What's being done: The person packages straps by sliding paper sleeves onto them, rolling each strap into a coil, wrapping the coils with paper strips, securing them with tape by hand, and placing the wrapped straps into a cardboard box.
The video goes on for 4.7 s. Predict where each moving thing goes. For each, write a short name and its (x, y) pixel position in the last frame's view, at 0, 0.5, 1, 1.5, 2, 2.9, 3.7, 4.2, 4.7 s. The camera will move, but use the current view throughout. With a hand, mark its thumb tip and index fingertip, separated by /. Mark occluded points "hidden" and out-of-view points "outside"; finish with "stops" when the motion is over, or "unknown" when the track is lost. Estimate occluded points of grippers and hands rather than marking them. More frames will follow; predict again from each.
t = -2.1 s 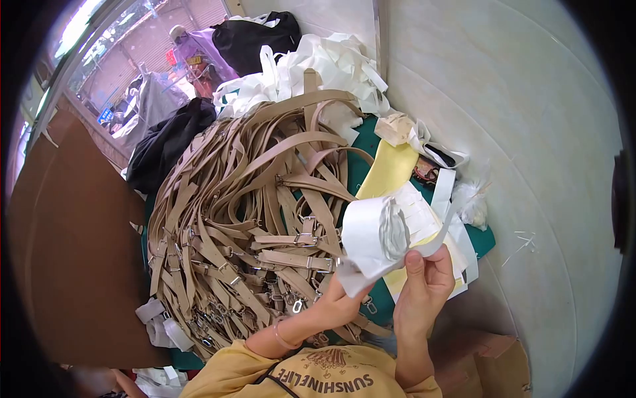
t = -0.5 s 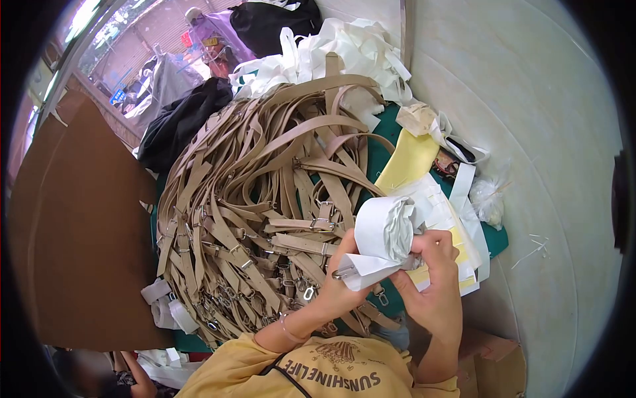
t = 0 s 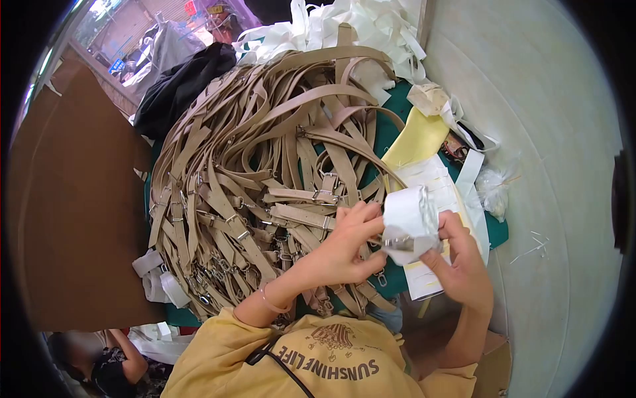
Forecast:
strap coil wrapped in white paper: (409, 223) (409, 242) (366, 325) (365, 311) (352, 326) (356, 310) (360, 298) (351, 319) (349, 329)
white tape strip: hidden (395, 283) (368, 346) (372, 332) (361, 339) (369, 327) (370, 321) (366, 343) (376, 346)
left hand: (382, 262)/(396, 235) (385, 281)/(380, 270) (366, 324)/(362, 325) (367, 303)/(369, 310) (356, 310)/(364, 319) (354, 316)/(352, 311) (357, 307)/(359, 302) (350, 324)/(349, 318) (349, 332)/(355, 330)
right hand: (417, 254)/(425, 232) (420, 253)/(408, 237) (369, 318)/(371, 304) (380, 324)/(390, 295) (364, 328)/(363, 325) (366, 323)/(367, 316) (369, 311)/(374, 307) (365, 306)/(363, 300) (366, 334)/(354, 321)

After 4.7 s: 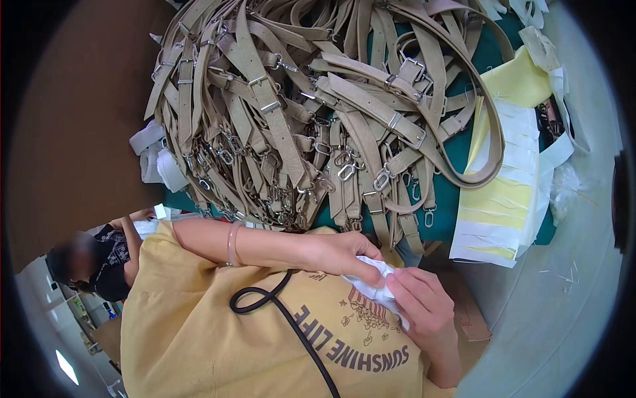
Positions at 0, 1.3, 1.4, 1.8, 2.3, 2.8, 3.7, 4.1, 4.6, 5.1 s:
strap coil wrapped in white paper: (379, 282) (380, 268) (380, 268) (379, 271) (384, 272) (380, 275) (118, 113) (137, 87) (148, 105) (148, 105)
white tape strip: (402, 317) (401, 293) (401, 284) (392, 282) hidden hidden hidden hidden hidden hidden
left hand: (377, 286)/(383, 280) (376, 281)/(380, 271) (376, 282)/(380, 270) (375, 285)/(378, 274) (383, 288)/(381, 272) (376, 294)/(377, 271) (126, 120)/(114, 117) (142, 95)/(134, 95) (148, 145)/(142, 133) (145, 89)/(136, 85)
right hand: (397, 298)/(393, 280) (391, 284)/(397, 277) (390, 282)/(398, 276) (389, 286)/(399, 284) (395, 278)/(410, 272) (389, 283)/(397, 268) (462, 217)/(448, 208) (381, 203)/(376, 195) (385, 193)/(380, 189) (442, 196)/(440, 188)

